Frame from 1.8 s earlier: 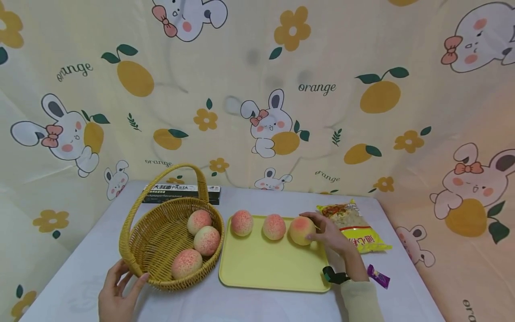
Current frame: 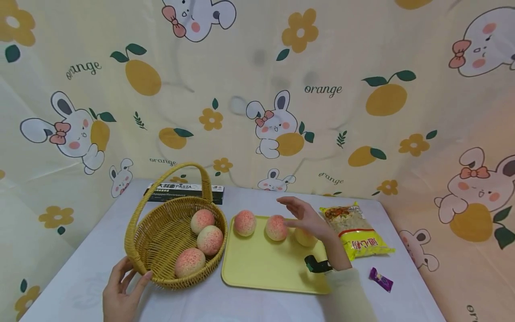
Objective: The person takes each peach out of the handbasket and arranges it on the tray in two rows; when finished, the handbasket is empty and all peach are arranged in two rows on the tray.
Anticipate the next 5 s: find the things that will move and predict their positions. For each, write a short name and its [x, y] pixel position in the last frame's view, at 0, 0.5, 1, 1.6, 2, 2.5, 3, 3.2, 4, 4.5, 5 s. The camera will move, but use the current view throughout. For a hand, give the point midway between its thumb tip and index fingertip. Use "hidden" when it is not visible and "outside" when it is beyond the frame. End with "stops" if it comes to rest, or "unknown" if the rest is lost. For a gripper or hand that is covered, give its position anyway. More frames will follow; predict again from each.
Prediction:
pink and yellow peach: [190, 263] [190, 263] [190, 263] [190, 263] [190, 263] [190, 264] [187, 264] [186, 264] [188, 264] [182, 264] [180, 262]
right hand: [286, 211] [251, 215] [214, 235] [189, 246] [183, 252] [184, 258] [185, 258] [185, 263] [191, 266] [183, 265] [179, 263]

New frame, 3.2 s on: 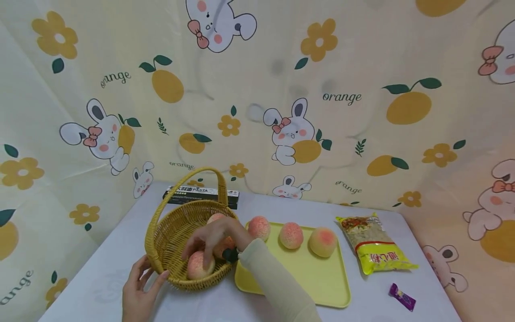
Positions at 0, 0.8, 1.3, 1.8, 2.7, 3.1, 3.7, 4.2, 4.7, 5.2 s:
pink and yellow peach: [200, 266] [202, 266] [196, 265] [195, 263] [209, 256] [223, 252] [249, 252] [256, 260] stops
right hand: [200, 264] [205, 268] [198, 267] [194, 264] [208, 254] [223, 249] [250, 249] [257, 256] [258, 260] [258, 262]

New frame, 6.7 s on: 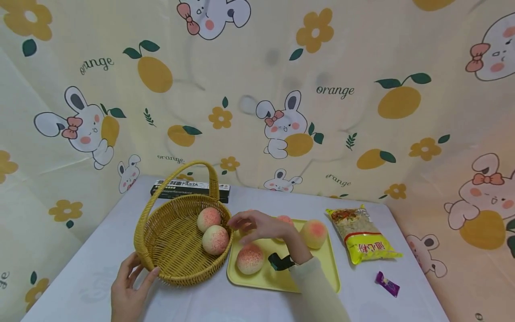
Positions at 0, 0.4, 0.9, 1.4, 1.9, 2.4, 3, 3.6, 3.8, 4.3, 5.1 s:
pink and yellow peach: [216, 240] [216, 240] [210, 243] [209, 244] [205, 248] [204, 251] [201, 254] [201, 251] [200, 252] [200, 250] [212, 243]
right hand: [239, 234] [223, 236] [214, 239] [211, 249] [209, 253] [208, 255] [206, 258] [201, 254] [200, 254] [200, 251] [215, 241]

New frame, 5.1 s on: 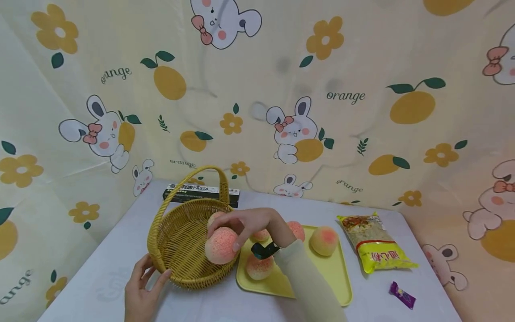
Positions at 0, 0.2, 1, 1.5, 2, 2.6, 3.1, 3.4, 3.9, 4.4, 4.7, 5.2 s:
pink and yellow peach: [222, 246] [236, 240] [295, 258] [295, 265] stops
right hand: [225, 244] [239, 238] [298, 254] [298, 261] [298, 264] [298, 248] [238, 210] [213, 206] [210, 211] [211, 221] [213, 231] [214, 232]

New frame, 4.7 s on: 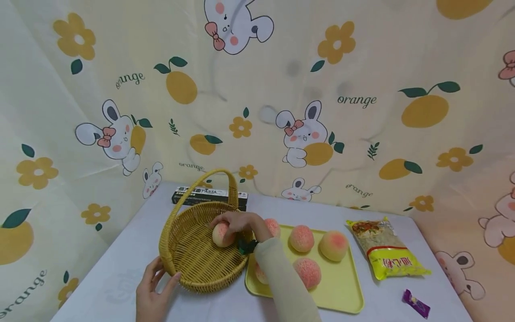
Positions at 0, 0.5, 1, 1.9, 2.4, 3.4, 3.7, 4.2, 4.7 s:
pink and yellow peach: [224, 234] [223, 235] [222, 232] [253, 221] [303, 237] [343, 278] [340, 279] stops
right hand: [221, 233] [223, 235] [220, 231] [250, 219] [301, 234] [342, 272] [340, 275] [338, 275] [333, 255]

